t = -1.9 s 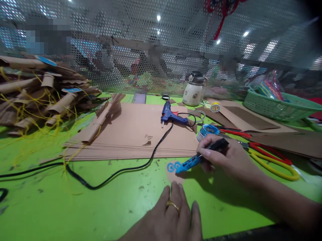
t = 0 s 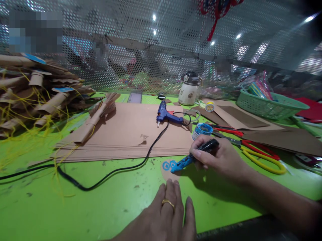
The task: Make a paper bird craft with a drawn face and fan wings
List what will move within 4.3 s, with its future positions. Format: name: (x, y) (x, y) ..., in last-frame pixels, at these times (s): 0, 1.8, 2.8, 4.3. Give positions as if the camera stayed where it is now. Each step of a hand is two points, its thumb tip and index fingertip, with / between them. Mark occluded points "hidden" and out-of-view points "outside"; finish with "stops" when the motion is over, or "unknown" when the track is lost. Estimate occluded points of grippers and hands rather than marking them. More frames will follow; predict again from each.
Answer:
black marker pen with blue paint-covered end: (195, 155) (232, 113) (231, 115) (194, 152)
left hand: (182, 216)/(190, 204) (178, 218)/(188, 200) (181, 215)/(190, 198) (181, 220)/(191, 196)
right hand: (189, 152)/(194, 157) (238, 100)/(238, 111) (234, 105)/(238, 112) (191, 147)/(194, 152)

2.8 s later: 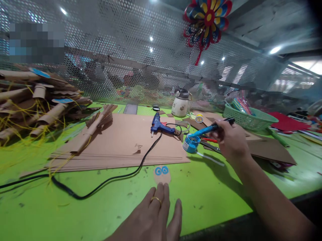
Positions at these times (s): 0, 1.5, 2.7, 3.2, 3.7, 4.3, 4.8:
black marker pen with blue paint-covered end: (212, 128) (183, 160) stops
left hand: (171, 219)/(179, 203) (171, 225)/(180, 202) (169, 227)/(180, 205) (176, 233)/(180, 204) (172, 230)/(180, 205) stops
right hand: (214, 120)/(217, 126) (180, 156)/(183, 160) stops

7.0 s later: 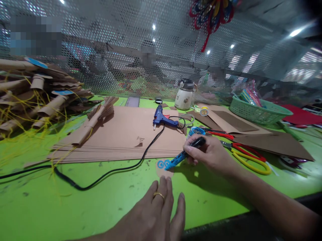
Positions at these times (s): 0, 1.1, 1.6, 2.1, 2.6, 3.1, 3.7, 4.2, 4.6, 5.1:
black marker pen with blue paint-covered end: (186, 153) (214, 130) (207, 126) (207, 127) (199, 144) (184, 157) stops
left hand: (174, 223)/(183, 199) (169, 219)/(179, 200) (167, 215)/(179, 197) (181, 229)/(181, 196) (183, 234)/(180, 198) (181, 233)/(181, 198) (183, 235)/(180, 199) (183, 234)/(181, 197) (184, 235)/(180, 198) (182, 232)/(181, 198)
right hand: (183, 149)/(187, 152) (215, 121)/(218, 124) (202, 121)/(205, 126) (204, 121)/(207, 126) (201, 133)/(202, 136) (182, 152)/(185, 154) (182, 154)/(184, 156) (181, 153)/(184, 156) (184, 155)/(186, 159) (184, 155)/(187, 159)

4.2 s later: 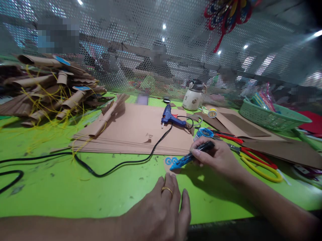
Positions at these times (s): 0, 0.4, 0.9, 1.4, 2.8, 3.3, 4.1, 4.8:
right hand: (190, 151)/(192, 154) (192, 153)/(194, 157) (193, 153)/(195, 157) (192, 154)/(194, 156) (194, 156)/(194, 156) (199, 153)/(198, 154) stops

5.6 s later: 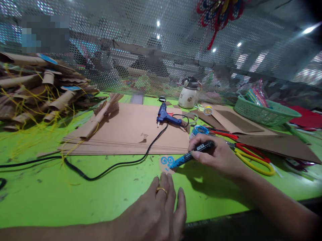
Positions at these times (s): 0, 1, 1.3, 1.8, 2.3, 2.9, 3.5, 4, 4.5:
black marker pen with blue paint-covered end: (192, 154) (194, 156) (193, 155) (195, 156) (221, 129) (227, 119) (215, 122) (228, 119) (194, 151)
right hand: (191, 153)/(191, 154) (194, 154)/(194, 156) (193, 152)/(193, 155) (195, 154)/(196, 156) (220, 125)/(221, 127) (232, 111)/(234, 115) (210, 114)/(213, 121) (232, 109)/(234, 114) (192, 144)/(195, 146)

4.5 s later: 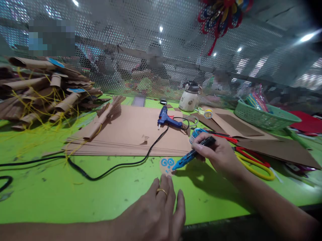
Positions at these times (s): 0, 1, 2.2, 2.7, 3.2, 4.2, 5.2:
left hand: (183, 229)/(182, 195) (183, 228)/(183, 195) (183, 229)/(183, 195) (184, 228)/(183, 194) (184, 229)/(183, 195) (184, 225)/(183, 194) (182, 223)/(184, 194)
right hand: (193, 146)/(195, 149) (190, 151)/(193, 156) (190, 150)/(194, 154) (190, 149)/(193, 153) (191, 149)/(195, 153) (190, 149)/(194, 154) (190, 146)/(194, 150)

